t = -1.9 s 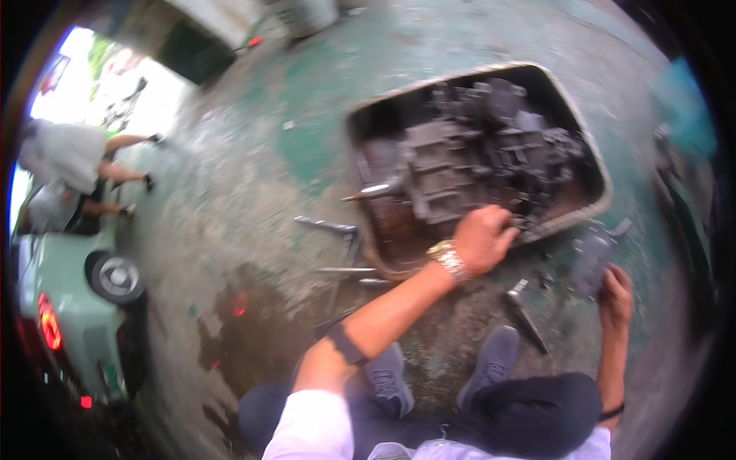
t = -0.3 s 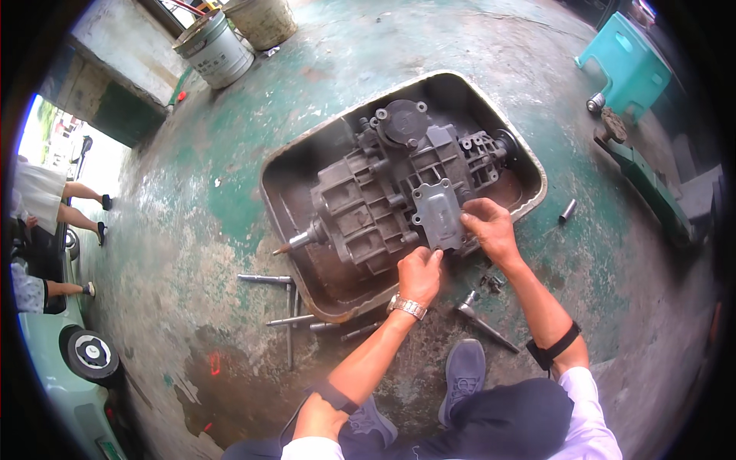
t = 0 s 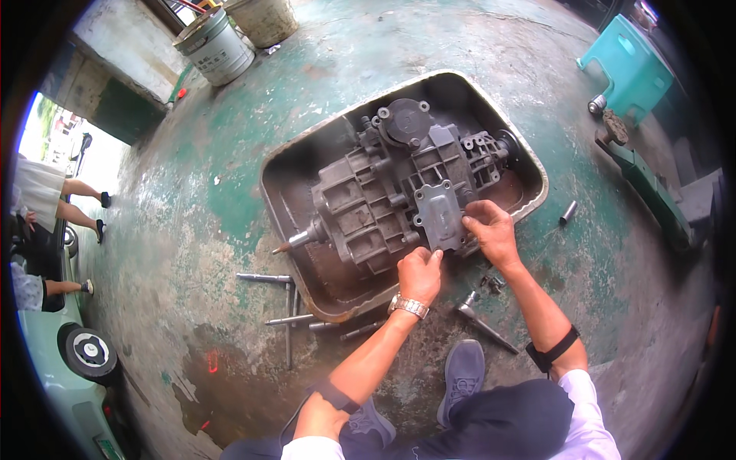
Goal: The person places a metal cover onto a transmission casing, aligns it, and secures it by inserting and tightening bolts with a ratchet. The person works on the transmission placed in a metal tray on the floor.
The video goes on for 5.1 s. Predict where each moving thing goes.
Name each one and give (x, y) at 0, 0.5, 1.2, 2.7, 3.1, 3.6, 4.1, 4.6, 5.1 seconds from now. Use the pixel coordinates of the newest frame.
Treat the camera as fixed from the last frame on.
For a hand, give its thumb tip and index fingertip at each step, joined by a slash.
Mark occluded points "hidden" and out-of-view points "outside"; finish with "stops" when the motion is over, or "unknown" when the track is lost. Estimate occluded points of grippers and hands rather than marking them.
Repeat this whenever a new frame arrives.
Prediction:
gray metal cover plate: (439, 215) (436, 217) (436, 217) (437, 217) (436, 217) (438, 217) (454, 204) stops
right hand: (464, 219)/(467, 211) (463, 224)/(468, 211) (464, 224)/(464, 220) (465, 238)/(466, 234) (463, 238)/(464, 237) (463, 237)/(465, 239) (477, 227)/(477, 230) stops

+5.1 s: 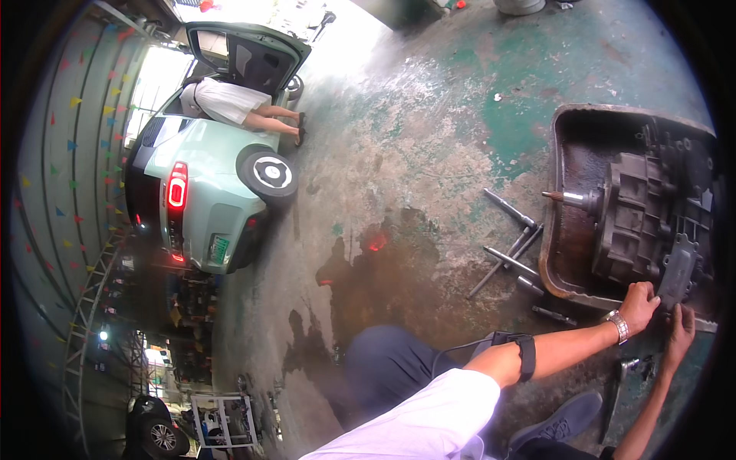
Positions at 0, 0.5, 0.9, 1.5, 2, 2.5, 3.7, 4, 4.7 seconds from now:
left hand: (655, 295)/(647, 300) (655, 299)/(648, 308) (650, 305)/(643, 307) (647, 305)/(641, 305) (650, 287)/(652, 278) (655, 268)/(660, 250) (655, 265)/(657, 256) stops
right hand: (678, 307)/(676, 308) (669, 316)/(674, 310) (663, 311)/(671, 304) (666, 314)/(673, 306) (677, 304)/(683, 297) (679, 293)/(682, 289) stops

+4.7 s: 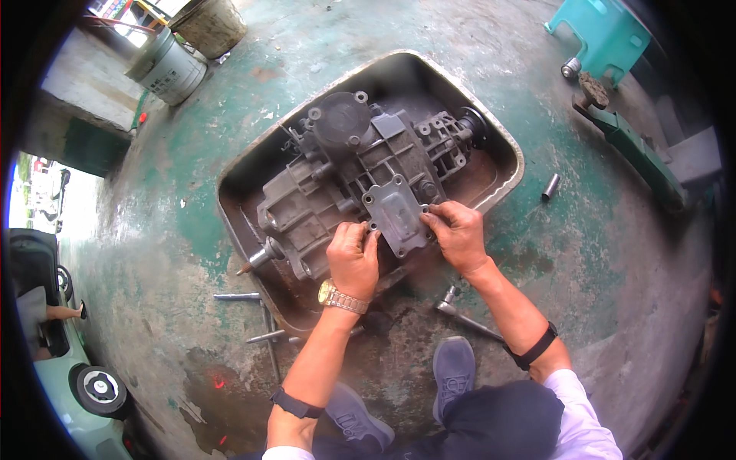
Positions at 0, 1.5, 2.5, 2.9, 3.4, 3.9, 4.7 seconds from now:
left hand: (374, 233)/(369, 226) (376, 232)/(368, 221) (375, 231)/(369, 220) (375, 231)/(370, 221) (372, 238)/(359, 222) (311, 224)/(305, 210) (324, 241)/(321, 233)
right hand: (426, 215)/(431, 210) (432, 223)/(435, 211) (432, 221)/(433, 208) (432, 221)/(431, 209) (475, 212)/(479, 195) (506, 285)/(507, 278) (484, 277)/(487, 264)

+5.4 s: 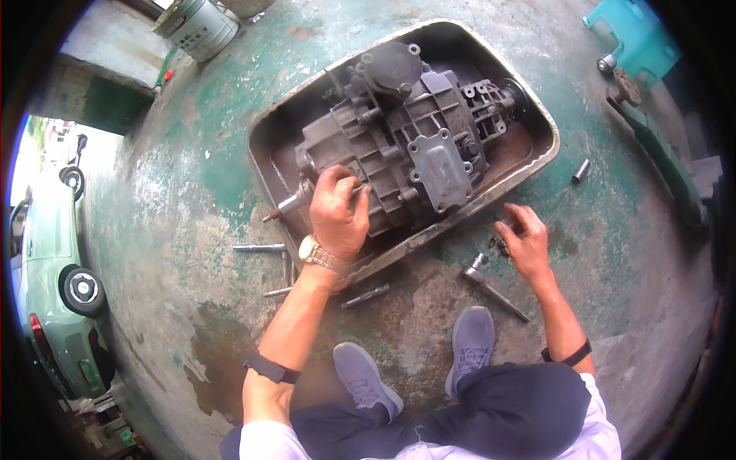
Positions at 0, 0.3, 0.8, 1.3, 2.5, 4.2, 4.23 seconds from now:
gray metal cover plate: (440, 170) (438, 169) (438, 168) (442, 170) (457, 161) (446, 171) (445, 170)
left hand: (367, 189)/(359, 183) (413, 193)/(405, 171) (417, 194)/(412, 170) (418, 194)/(410, 171) (435, 173)/(428, 164) (449, 192)/(415, 147) (449, 194)/(415, 147)
right hand: (498, 228)/(506, 210) (436, 209)/(465, 157) (438, 205)/(466, 159) (455, 211)/(484, 168) (519, 200)/(519, 182) (504, 226)/(508, 218) (505, 225)/(509, 217)

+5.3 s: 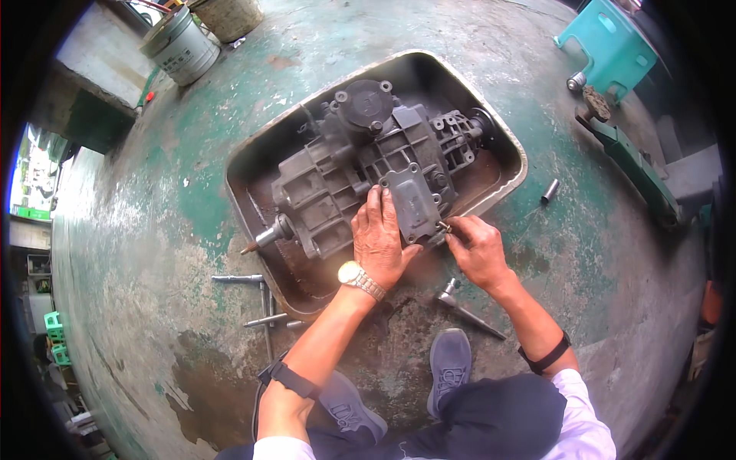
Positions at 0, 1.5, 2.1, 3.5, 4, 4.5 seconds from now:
gray metal cover plate: (412, 204) (422, 196) (419, 196) (431, 180) (429, 184) (427, 189)
left hand: (415, 248)/(389, 189) (434, 218)/(441, 193) (431, 224)/(438, 195) (443, 211)/(438, 185) unknown
right hand: (451, 236)/(450, 224) (442, 230)/(452, 231) (436, 227)/(451, 233) unknown

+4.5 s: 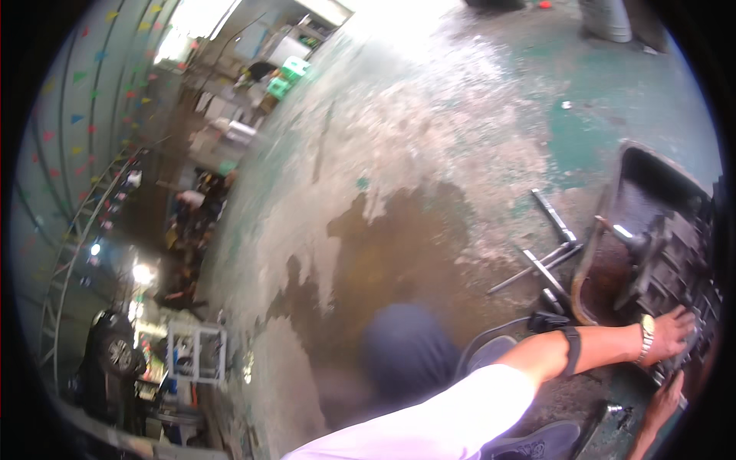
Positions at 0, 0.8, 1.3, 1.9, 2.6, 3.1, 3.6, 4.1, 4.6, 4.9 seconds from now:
short steel bolt: hidden hidden hidden (634, 419) (698, 332) (698, 323) (696, 317) (699, 323) stops
left hand: (657, 360)/(676, 346) (654, 342)/(678, 336) (648, 342)/(681, 338) (668, 331)/(690, 308) (673, 331)/(695, 304) (673, 331)/(694, 307) (688, 318)/(690, 310) (691, 324)/(696, 320) stops
right hand: (671, 375)/(679, 369) (654, 404)/(656, 406) (622, 429)/(624, 430) (630, 421)/(630, 426) unknown

